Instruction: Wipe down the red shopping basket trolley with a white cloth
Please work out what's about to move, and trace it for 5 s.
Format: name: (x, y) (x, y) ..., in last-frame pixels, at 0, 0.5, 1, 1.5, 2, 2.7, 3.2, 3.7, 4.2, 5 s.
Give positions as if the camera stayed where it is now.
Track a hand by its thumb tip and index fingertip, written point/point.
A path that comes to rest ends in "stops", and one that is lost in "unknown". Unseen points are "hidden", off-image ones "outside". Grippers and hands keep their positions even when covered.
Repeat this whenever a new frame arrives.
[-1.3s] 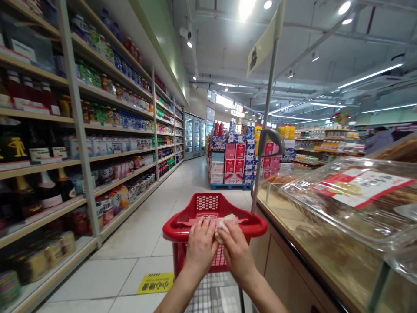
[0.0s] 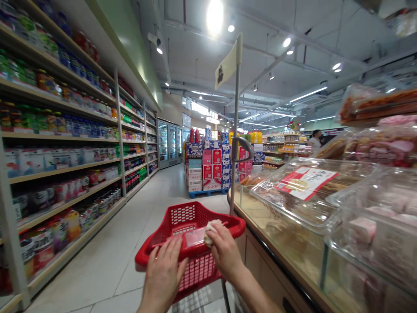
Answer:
red shopping basket trolley: (190, 243) (191, 242) (191, 241) (190, 241) (189, 243) (173, 253) (168, 268) (173, 270) (167, 275) (160, 285)
white cloth: (212, 230) (223, 225) (206, 232) (200, 236) (216, 226) (211, 248) (227, 248) (239, 225) (232, 229) (214, 243)
left hand: (183, 257)/(183, 240) (179, 255)/(180, 241) (179, 257)/(183, 242) (180, 260)/(183, 244) (171, 263)/(169, 251) (203, 282)/(196, 262) (194, 277)/(190, 261) (188, 289)/(189, 272) (180, 294)/(182, 277) (187, 292)/(193, 262)
right hand: (218, 243)/(208, 231) (221, 235)/(213, 223) (211, 243)/(201, 233) (211, 245)/(201, 235) (214, 240)/(206, 229) (220, 258)/(208, 250) (235, 258)/(223, 249) (235, 236)/(228, 229) (237, 233)/(229, 227) (226, 240)/(217, 235)

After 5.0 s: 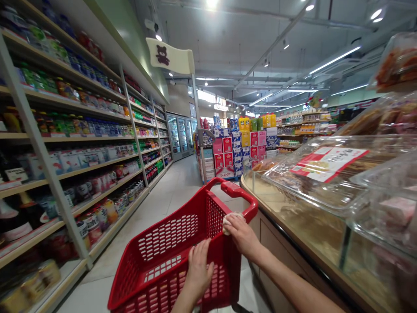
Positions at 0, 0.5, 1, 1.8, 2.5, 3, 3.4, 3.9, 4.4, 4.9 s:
red shopping basket trolley: (182, 257) (184, 252) (182, 254) (183, 253) (183, 251) (182, 249) (180, 250) (178, 258) (176, 259) (175, 262)
white cloth: (227, 224) (244, 205) (227, 220) (229, 223) (248, 204) (221, 230) (220, 231) (246, 208) (247, 217) (239, 233)
left hand: (206, 264)/(209, 240) (206, 263)/(208, 241) (205, 266)/(209, 243) (205, 265)/(209, 243) (202, 271)/(209, 244) (202, 273)/(208, 244) (200, 273)/(208, 244) (203, 270)/(208, 243) stops
right hand: (239, 222)/(230, 217) (241, 218)/(233, 211) (232, 224)/(224, 219) (232, 229)/(226, 223) (245, 214)/(239, 208) (232, 228)/(224, 223) (230, 230)/(222, 226) (244, 222)/(236, 214) (248, 239)/(241, 226) (241, 250)/(232, 238)

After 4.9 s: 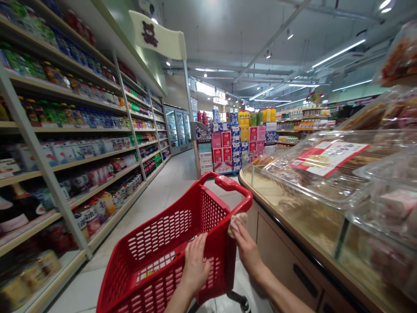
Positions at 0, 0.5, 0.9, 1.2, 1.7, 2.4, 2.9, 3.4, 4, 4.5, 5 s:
red shopping basket trolley: (174, 251) (174, 251) (175, 251) (174, 251) (173, 252) (173, 251) (177, 246) (177, 253) (172, 272) (177, 290) (187, 279)
white cloth: (237, 224) (234, 250) (238, 244) (243, 216) (238, 224) (244, 196) (233, 206) (227, 211) (212, 240) (220, 249) (236, 227)
left hand: (201, 258)/(206, 234) (202, 259)/(206, 234) (202, 260)/(206, 235) (202, 259)/(206, 234) (202, 259)/(205, 234) (202, 260)/(205, 235) (201, 266)/(205, 236) (179, 279)/(188, 248) (184, 291)/(191, 258) (185, 305)/(192, 271) (193, 290)/(195, 264)
right hand: (239, 240)/(230, 229) (239, 250)/(228, 241) (244, 250)/(231, 240) (246, 236)/(236, 222) (240, 234)/(231, 222) (243, 205)/(236, 198) (234, 213)/(225, 207) (227, 218)/(219, 213) (218, 239)/(214, 237) (220, 250)/(217, 247) (233, 238)/(230, 224)

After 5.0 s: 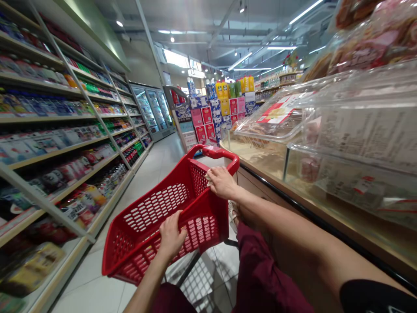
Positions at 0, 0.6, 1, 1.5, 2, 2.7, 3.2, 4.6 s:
red shopping basket trolley: (173, 219) (167, 225) (173, 224) (174, 222) (167, 224) (165, 229) (172, 230) (174, 234)
white cloth: (210, 177) (197, 196) (199, 185) (199, 202) (182, 215) (167, 226) (125, 260) (153, 246)
left hand: (181, 227)/(181, 212) (175, 233)/(175, 219) (211, 191)/(207, 178) (200, 209)/(199, 198) (180, 223)/(182, 210) (162, 235)/(167, 222) (128, 265)/(131, 251) (150, 252)/(155, 239)
right hand: (207, 185)/(205, 177) (200, 198)/(199, 194) (193, 186)/(196, 176) (206, 190)/(205, 177) (199, 201)/(198, 193) (195, 207)/(193, 204) (196, 210)/(191, 210) (196, 216)/(195, 214)

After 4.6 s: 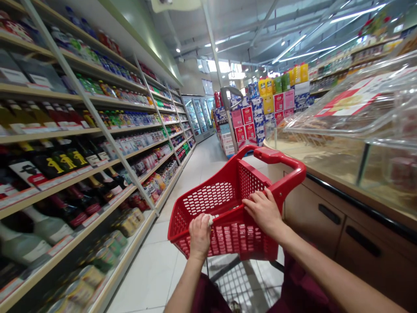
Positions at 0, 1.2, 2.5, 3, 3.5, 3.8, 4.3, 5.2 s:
red shopping basket trolley: (227, 215) (237, 212) (237, 204) (239, 205) (239, 205) (237, 204) stops
white cloth: (208, 221) (191, 219) hidden (224, 208) (203, 212) (237, 210) (277, 182) (262, 203)
left hand: (207, 225)/(210, 216) (195, 224)/(200, 211) unknown
right hand: (246, 204)/(244, 203) (253, 208)/(245, 201) (257, 204)/(252, 197) (260, 203)/(249, 195) (260, 203)/(250, 195) (243, 215)/(241, 195) (281, 189)/(270, 182) (269, 209)/(263, 196)

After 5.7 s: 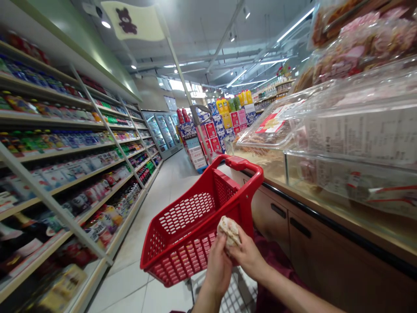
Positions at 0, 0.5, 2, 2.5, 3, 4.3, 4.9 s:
red shopping basket trolley: (197, 224) (197, 227) (203, 229) (202, 232) (199, 230) stops
white cloth: (229, 230) (242, 211) (207, 232) (167, 277) (170, 249) (209, 223) (231, 226)
left hand: (225, 233)/(228, 225) (199, 247)/(196, 227) (177, 269)/(175, 244) (147, 294)/(151, 262) (150, 289)/(155, 258) (190, 257)/(197, 230) (199, 250)/(207, 224)
right hand: (228, 246)/(227, 219) (249, 220)/(239, 217) (214, 245)/(203, 241) (171, 287)/(160, 282) (178, 274)/(167, 270) (221, 240)/(210, 235) (238, 230)/(228, 226)

